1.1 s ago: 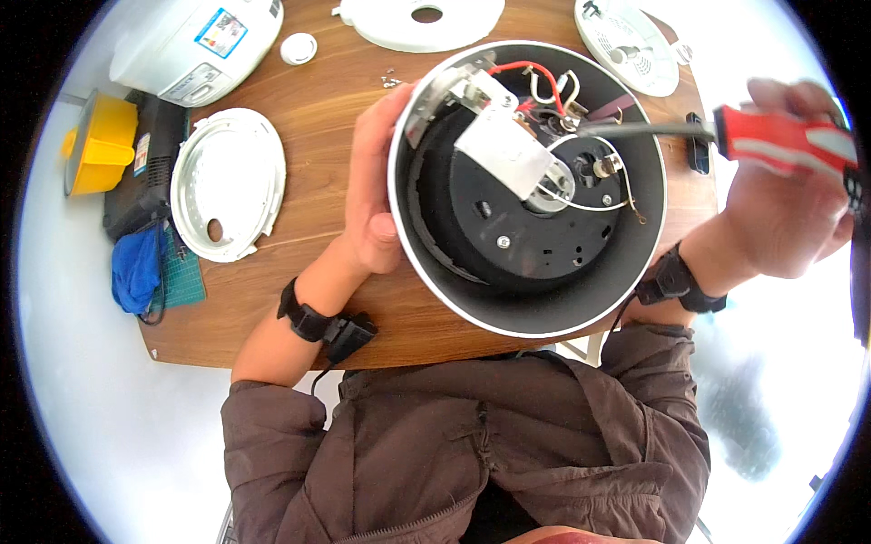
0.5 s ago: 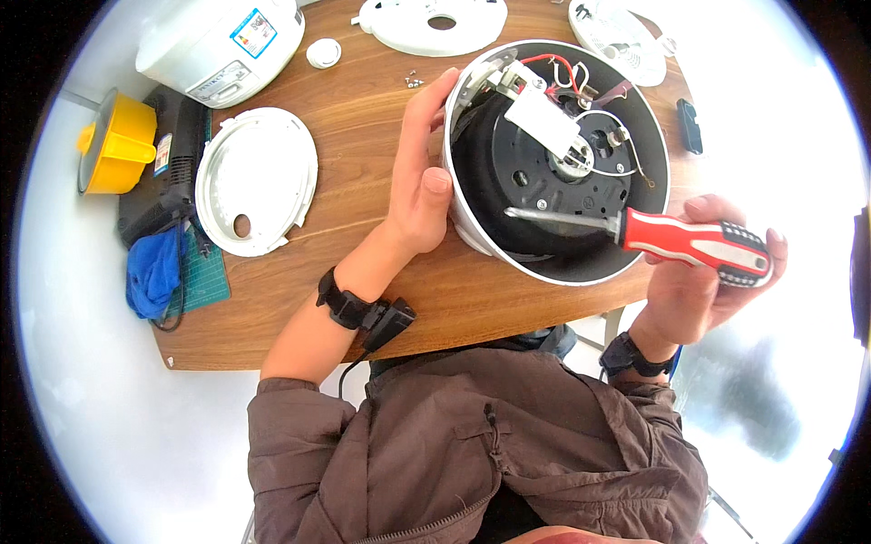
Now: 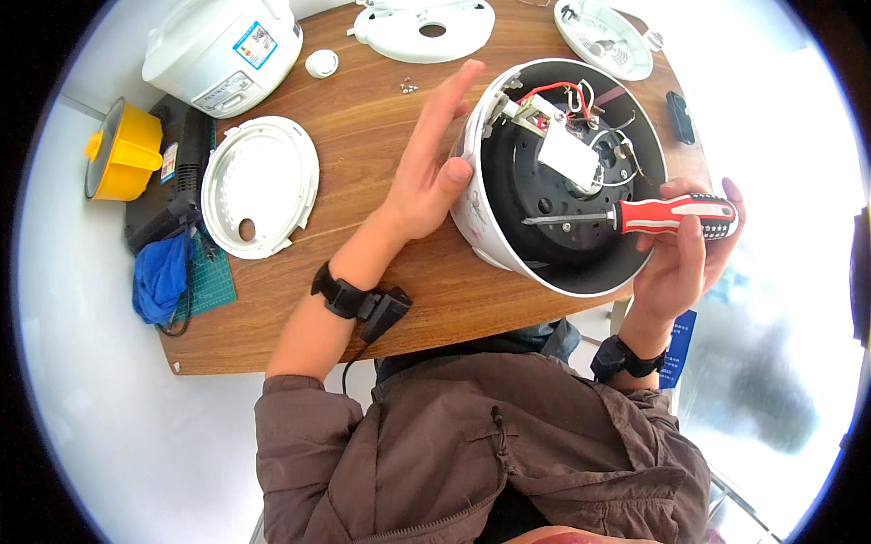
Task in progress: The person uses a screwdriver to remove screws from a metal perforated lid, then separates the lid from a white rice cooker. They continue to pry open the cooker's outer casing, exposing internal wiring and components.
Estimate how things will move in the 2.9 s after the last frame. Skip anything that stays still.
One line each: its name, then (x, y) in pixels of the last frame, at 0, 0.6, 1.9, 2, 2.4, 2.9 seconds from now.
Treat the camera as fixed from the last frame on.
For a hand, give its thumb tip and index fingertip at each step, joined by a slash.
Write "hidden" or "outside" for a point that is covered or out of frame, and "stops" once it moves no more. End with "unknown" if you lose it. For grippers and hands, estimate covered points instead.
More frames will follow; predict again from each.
red and white handled screwdriver: (637, 216) (652, 204) (633, 215) (633, 215) (629, 214) (625, 209)
rice cooker body with exposed wiring: (561, 177) (570, 179) (558, 202) (561, 201) (561, 195) (565, 191)
left hand: (470, 166)/(473, 72) (478, 229)/(501, 82) (447, 259)/(454, 123) (448, 256)/(453, 123) (455, 244)/(447, 123) (447, 239)/(438, 106)
right hand: (696, 213)/(724, 175) (704, 184)/(712, 143) (688, 185)/(702, 128) (690, 184)/(701, 130) (672, 177)/(694, 127) (687, 181)/(694, 126)

